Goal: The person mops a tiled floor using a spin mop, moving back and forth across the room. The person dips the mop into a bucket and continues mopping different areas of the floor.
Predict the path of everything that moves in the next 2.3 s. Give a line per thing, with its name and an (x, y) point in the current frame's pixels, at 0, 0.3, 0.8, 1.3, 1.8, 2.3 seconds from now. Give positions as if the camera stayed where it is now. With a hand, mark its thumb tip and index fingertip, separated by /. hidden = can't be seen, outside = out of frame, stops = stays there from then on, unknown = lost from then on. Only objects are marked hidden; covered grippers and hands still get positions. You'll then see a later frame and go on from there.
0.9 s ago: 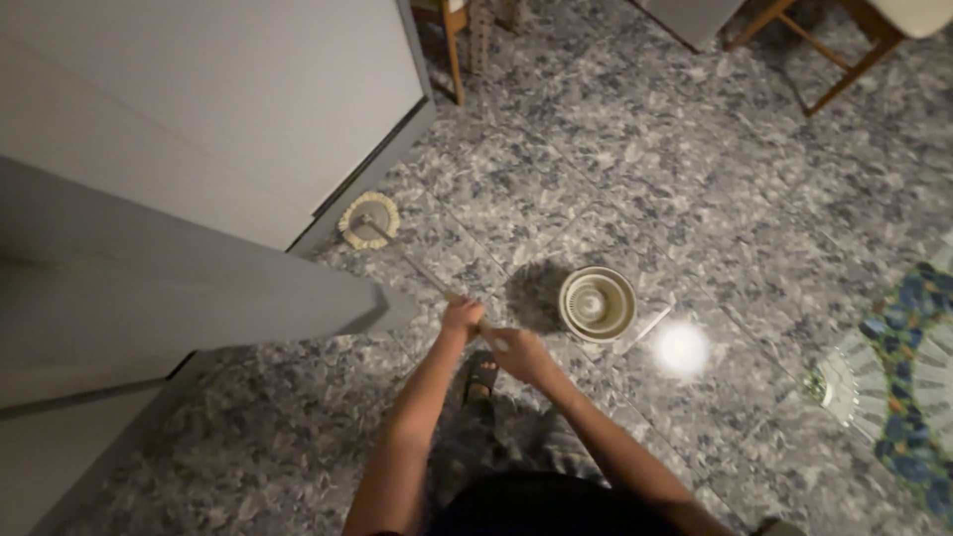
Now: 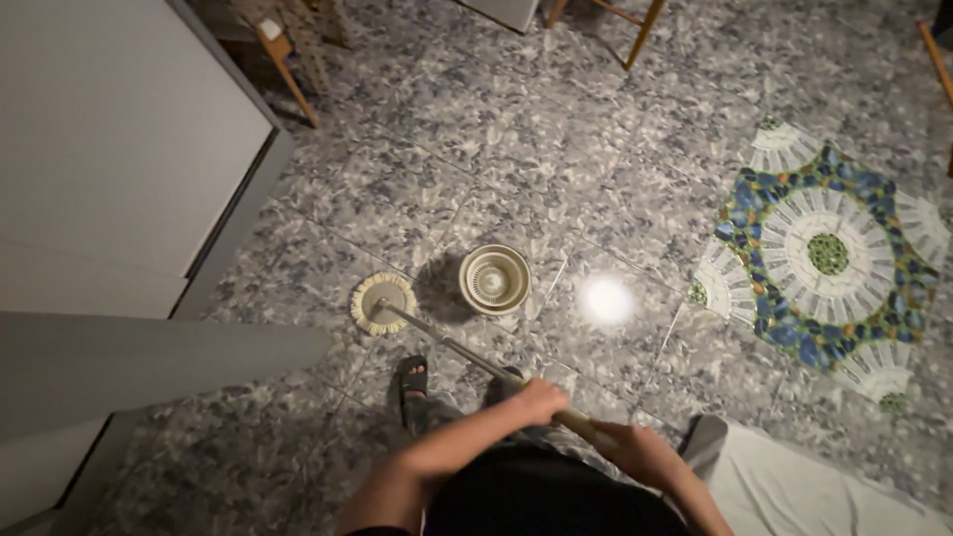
spin mop with round head: (479, 362) (471, 359) (357, 304) (308, 279) (398, 317) (481, 363)
left hand: (557, 420)/(559, 408) (544, 407)/(546, 401) (425, 315)/(423, 314) (373, 305)/(377, 304) (469, 353)/(472, 348) (550, 408)/(553, 402)
right hand: (599, 445)/(588, 424) (584, 436)/(571, 418) (430, 362)/(416, 344) (374, 330)/(363, 317) (488, 377)/(478, 361) (596, 449)/(572, 424)

